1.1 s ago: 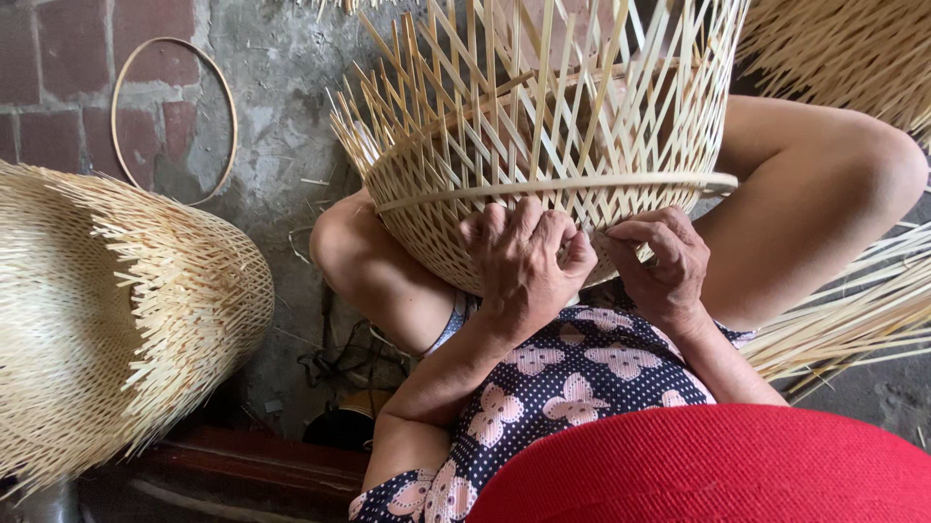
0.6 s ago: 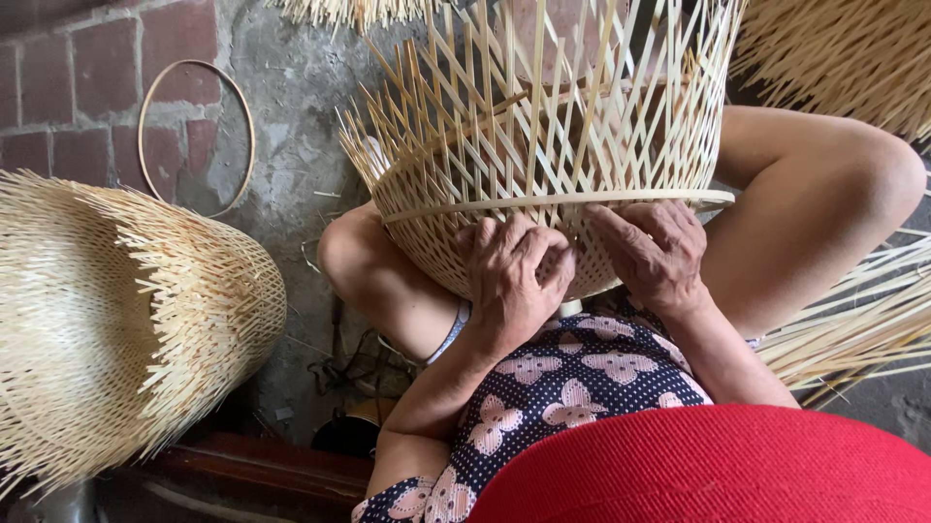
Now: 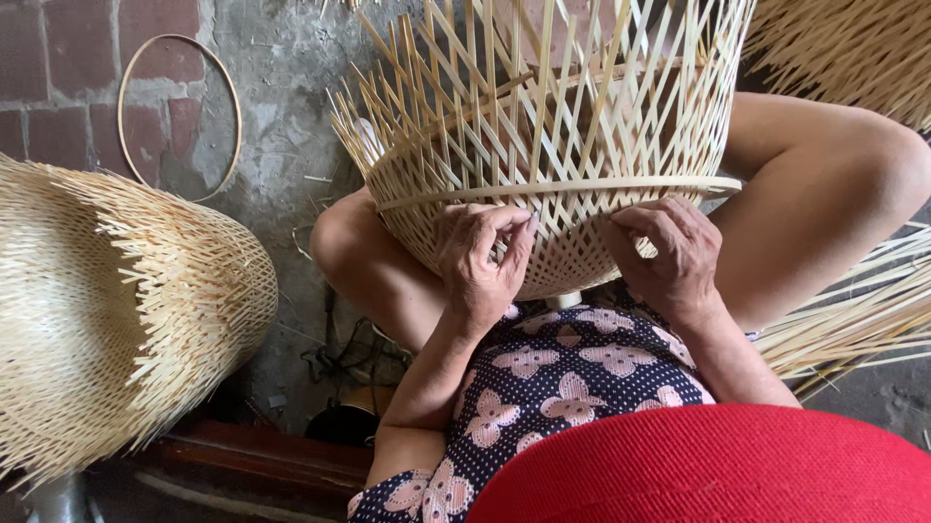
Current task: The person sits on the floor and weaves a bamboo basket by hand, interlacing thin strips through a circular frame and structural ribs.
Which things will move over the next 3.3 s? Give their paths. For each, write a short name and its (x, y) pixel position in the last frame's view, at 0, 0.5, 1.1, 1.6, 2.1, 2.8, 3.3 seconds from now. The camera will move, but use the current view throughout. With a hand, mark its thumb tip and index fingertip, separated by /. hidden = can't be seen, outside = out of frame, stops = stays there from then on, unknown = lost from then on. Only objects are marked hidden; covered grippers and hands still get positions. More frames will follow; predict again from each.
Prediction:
partly woven bamboo basket with hoop frame: (544, 157) (522, 156) (510, 190) (503, 188) (488, 217) (480, 209) (477, 201)
left hand: (534, 222)/(520, 220) (499, 217)/(486, 211) (461, 221)/(456, 217) (489, 219)/(436, 190) (516, 230)/(428, 158) (506, 221)/(439, 154) (506, 215)/(462, 161)
right hand: (607, 221)/(620, 220) (653, 211)/(665, 211) (670, 206)/(679, 201) (643, 176)/(655, 181) (522, 134)/(521, 109) (528, 147)/(524, 129) (537, 128)/(519, 98)

